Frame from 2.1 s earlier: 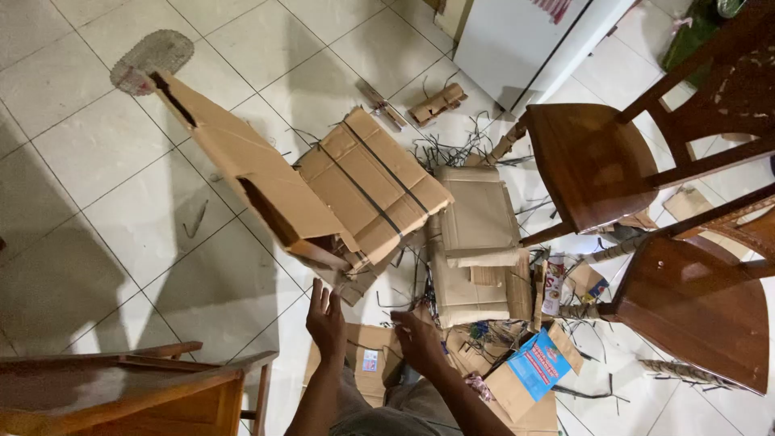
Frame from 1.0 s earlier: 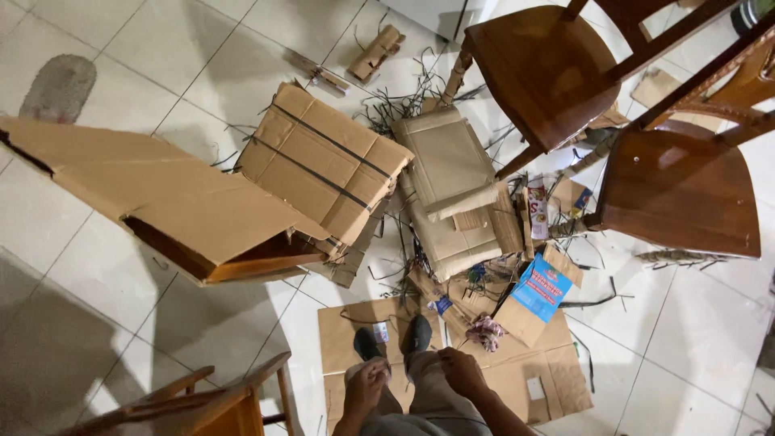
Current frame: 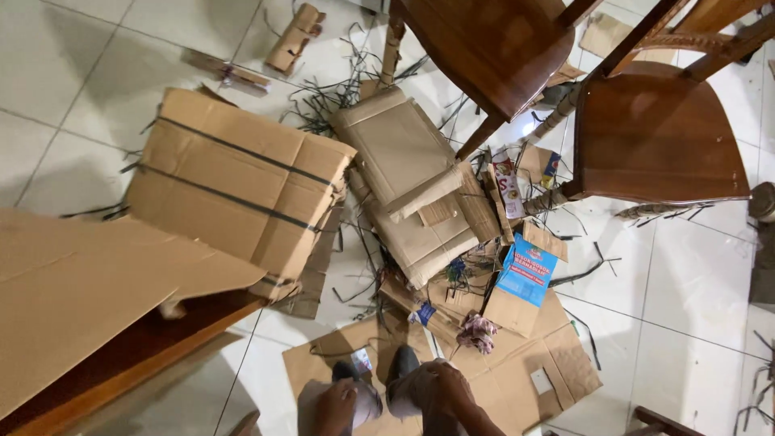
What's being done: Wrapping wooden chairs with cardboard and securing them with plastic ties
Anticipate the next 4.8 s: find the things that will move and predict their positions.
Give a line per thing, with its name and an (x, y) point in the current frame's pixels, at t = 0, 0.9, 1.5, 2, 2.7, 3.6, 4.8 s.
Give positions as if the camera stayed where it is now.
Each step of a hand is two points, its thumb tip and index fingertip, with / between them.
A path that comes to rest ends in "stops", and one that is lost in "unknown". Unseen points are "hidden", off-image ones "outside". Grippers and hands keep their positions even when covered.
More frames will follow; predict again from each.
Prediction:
long folded cardboard strip: (420, 310) (420, 310) (420, 310) (420, 310) (420, 310) (405, 298) (398, 307)
long black plastic tie: hidden hidden (374, 286) (356, 285) (391, 288) (362, 280) (381, 291)
left hand: (353, 391)/(351, 382) (382, 293)/(380, 287) (378, 280)/(371, 274) (354, 273)/(363, 274) (326, 278)/(328, 276) (360, 280)/(365, 280) (386, 297)/(394, 302)
right hand: (434, 381)/(426, 368) (377, 278)/(375, 267) (373, 310)/(374, 314) unknown

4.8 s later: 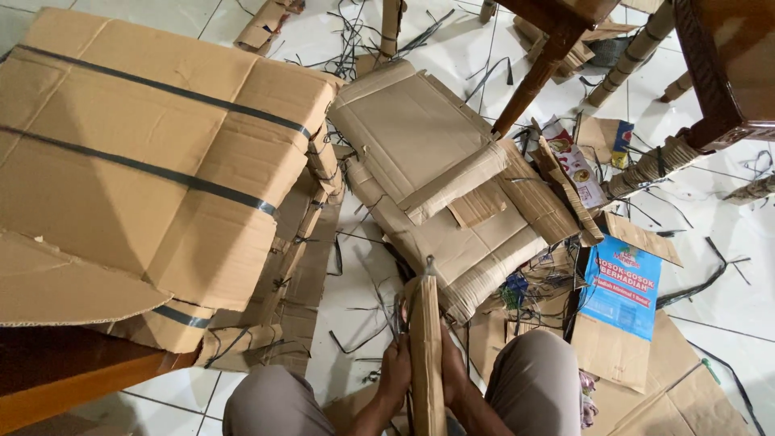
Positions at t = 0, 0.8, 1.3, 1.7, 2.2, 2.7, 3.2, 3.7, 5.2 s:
long folded cardboard strip: (425, 354) (472, 329) (419, 332) (399, 338) (300, 357) (72, 76) outside hidden hidden
long black plastic tie: (390, 325) (362, 329) (378, 320) (361, 334) (274, 415) outside hidden hidden outside
left hand: (402, 337)/(417, 345) (351, 322)/(338, 320) (405, 337)/(405, 333) (388, 358)/(381, 355) (306, 399)/(270, 392) outside unknown
right hand: (446, 324)/(422, 332) (512, 307)/(483, 317) (445, 305)/(436, 325) (430, 310)/(412, 310) (336, 367)/(325, 327) (165, 92)/(139, 78) unknown

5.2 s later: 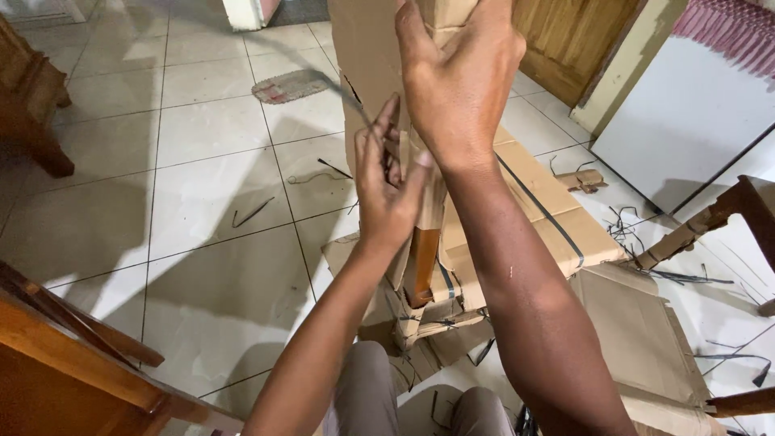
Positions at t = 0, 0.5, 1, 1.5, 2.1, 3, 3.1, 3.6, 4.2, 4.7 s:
long folded cardboard strip: (431, 133) (432, 158) (430, 132) (427, 95) outside hidden hidden outside hidden hidden
long black plastic tie: (369, 124) (396, 90) (373, 101) (326, 230) outside hidden hidden hidden outside outside
left hand: (423, 157)/(389, 102) (450, 158)/(405, 103) (429, 159)/(396, 112) (433, 167)/(372, 117) outside outside unknown

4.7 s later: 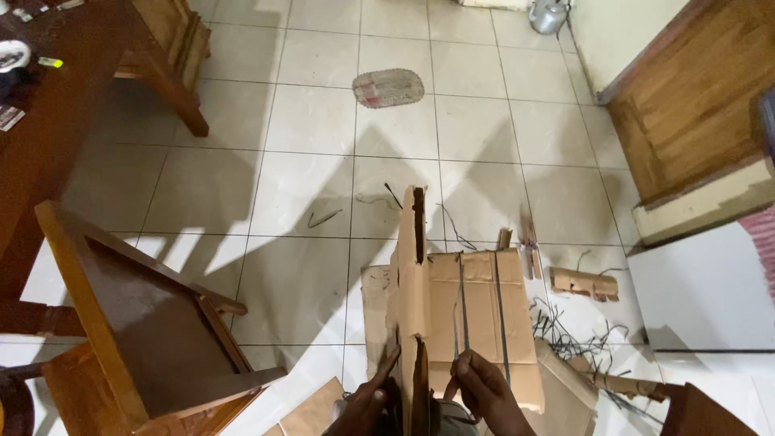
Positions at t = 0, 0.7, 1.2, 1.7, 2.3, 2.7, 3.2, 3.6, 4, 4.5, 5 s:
long black plastic tie: (458, 357) (425, 268) (402, 190) (415, 201) (423, 263) (426, 307) (381, 328) (374, 343) (371, 354) (367, 372) (370, 410)
left hand: (379, 386)/(396, 353) (381, 262)/(385, 254) (388, 195)/(396, 189) (389, 187)/(402, 184) (338, 324)/(352, 321) (342, 396)/(350, 399) (373, 425)/(377, 414) (367, 415)/(375, 400) (365, 397)/(374, 398) (366, 416)/(381, 428) (371, 414)/(383, 402)
right hand: (464, 361)/(458, 376) (432, 268)/(425, 273) (418, 213)/(413, 206) (418, 215)/(412, 195) (446, 333)/(436, 324) (448, 415)/(443, 425) (410, 427)/(391, 427) (404, 432)/outside (397, 431)/(397, 427) outside/(384, 430) outside

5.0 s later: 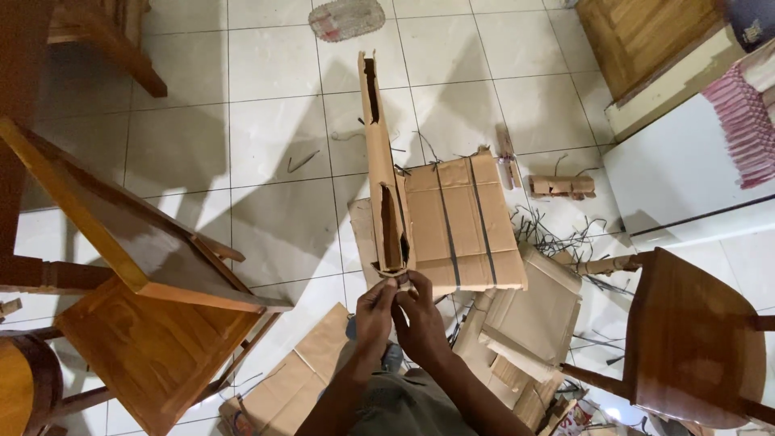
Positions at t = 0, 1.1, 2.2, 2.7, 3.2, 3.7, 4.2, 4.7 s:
long black plastic tie: (390, 281) (354, 231) (381, 241) (382, 242) (384, 239) (385, 242) (389, 241) (387, 234)
left hand: (391, 285)/(400, 277) (389, 290)/(401, 311) (401, 288)/(413, 291) (404, 287)/(414, 296) (405, 295)/(414, 304) (406, 295)/(419, 299) (405, 294)/(415, 304) (400, 295)/(410, 307)
right hand: (391, 307)/(393, 304) (406, 283)/(403, 268) (404, 314)/(402, 305) (422, 292)/(416, 291) (411, 295)/(408, 289) (402, 301)/(404, 293) (407, 295)/(403, 292) (418, 294)/(412, 290)

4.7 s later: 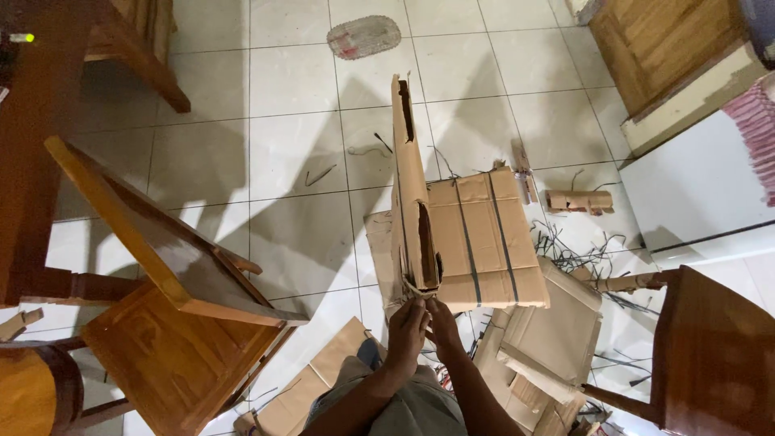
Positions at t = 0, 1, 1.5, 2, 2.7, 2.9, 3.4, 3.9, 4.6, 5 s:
left hand: (417, 302)/(428, 314) (411, 306)/(426, 319) (408, 306)/(422, 315) (413, 305)/(422, 314) (420, 314)/(423, 310) (423, 316)/(424, 311) (414, 305)/(421, 307) (411, 310)/(419, 297) (391, 298)/(411, 287) (407, 300)/(412, 298)
right hand: (434, 303)/(426, 298) (430, 301)/(421, 305) (421, 305)/(421, 303) (419, 299)/(425, 301) (415, 300)/(418, 295) (417, 299)/(417, 297) (425, 297)/(420, 291) (424, 305)/(418, 292) stops

